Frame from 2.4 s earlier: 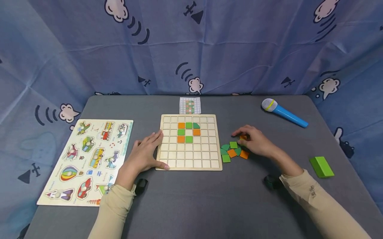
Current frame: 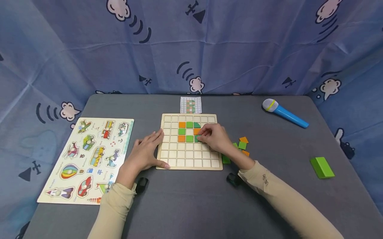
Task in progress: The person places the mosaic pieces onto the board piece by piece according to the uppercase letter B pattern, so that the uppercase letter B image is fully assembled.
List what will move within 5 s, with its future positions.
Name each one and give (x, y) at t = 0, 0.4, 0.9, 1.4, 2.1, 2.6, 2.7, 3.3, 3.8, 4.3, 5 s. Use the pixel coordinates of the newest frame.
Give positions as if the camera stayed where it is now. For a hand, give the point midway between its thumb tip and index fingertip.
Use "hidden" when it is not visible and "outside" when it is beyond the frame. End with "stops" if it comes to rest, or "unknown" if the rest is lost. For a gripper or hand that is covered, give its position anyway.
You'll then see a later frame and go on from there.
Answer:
green square tile: (235, 145) (235, 145) hidden hidden (234, 146) (233, 143) (230, 142) (211, 138) (194, 141) (183, 143) (182, 144)
right hand: (204, 137) (204, 137) (205, 136) (217, 136) (236, 145) (236, 144) (234, 143) (217, 136) (202, 141) (190, 142) (189, 142)

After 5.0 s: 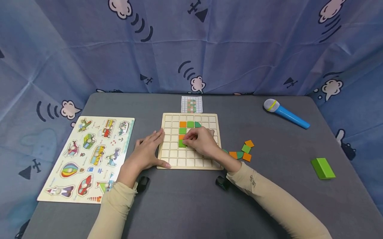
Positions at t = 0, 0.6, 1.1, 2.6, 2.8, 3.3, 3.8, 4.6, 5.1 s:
orange square tile: (233, 155) (233, 155) hidden (233, 155) (233, 155) (230, 147) (210, 144) (192, 142) (191, 146)
right hand: (190, 141) (190, 145) (201, 143) (237, 155) (237, 156) (235, 147) (216, 143) (199, 141) (197, 144)

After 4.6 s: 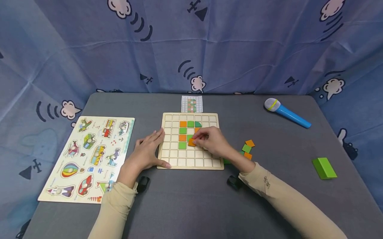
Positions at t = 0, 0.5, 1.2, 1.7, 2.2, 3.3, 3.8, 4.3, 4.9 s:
teal quarter-circle tile: (226, 152) (226, 152) (226, 152) (226, 152) (225, 152) (212, 144) (201, 143) (199, 145) (198, 146)
right hand: (199, 141) (197, 144) (208, 144) (228, 139) (229, 151) (216, 144) (205, 144) stops

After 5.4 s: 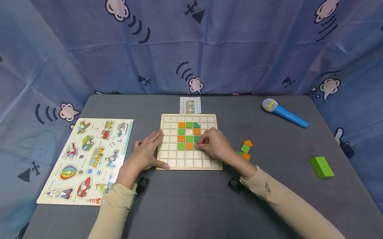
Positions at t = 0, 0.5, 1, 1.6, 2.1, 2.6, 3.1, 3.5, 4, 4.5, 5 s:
green square tile: (245, 149) (245, 149) (245, 149) (245, 149) (244, 149) (244, 149) (244, 150) (238, 147) (214, 148) (199, 152) (197, 155)
right hand: (203, 147) (207, 147) (226, 143) (240, 150) (243, 151) (245, 150) (246, 150) (240, 148) (219, 147) (206, 152) (205, 153)

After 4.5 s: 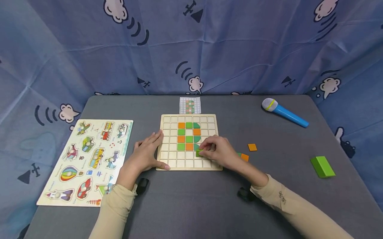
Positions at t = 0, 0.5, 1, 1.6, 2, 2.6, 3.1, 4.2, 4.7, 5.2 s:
teal quarter-circle tile: (239, 155) (239, 155) (238, 155) (237, 156) (234, 154) (213, 155) (200, 161) stops
right hand: (206, 152) (205, 154) (218, 148) (237, 155) (236, 155) (216, 156) (207, 161) (222, 155) (244, 156) (244, 155)

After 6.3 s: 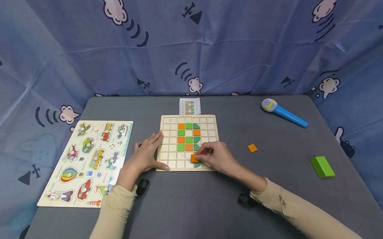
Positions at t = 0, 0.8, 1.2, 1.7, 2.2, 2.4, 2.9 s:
orange square tile: (194, 158) (189, 164) stops
green square tile: (226, 162) (226, 162) (226, 162) (226, 161) (221, 154) (210, 152) (184, 161)
right hand: (202, 157) (201, 158) (223, 153) (232, 163) (225, 153) (216, 151) (190, 159)

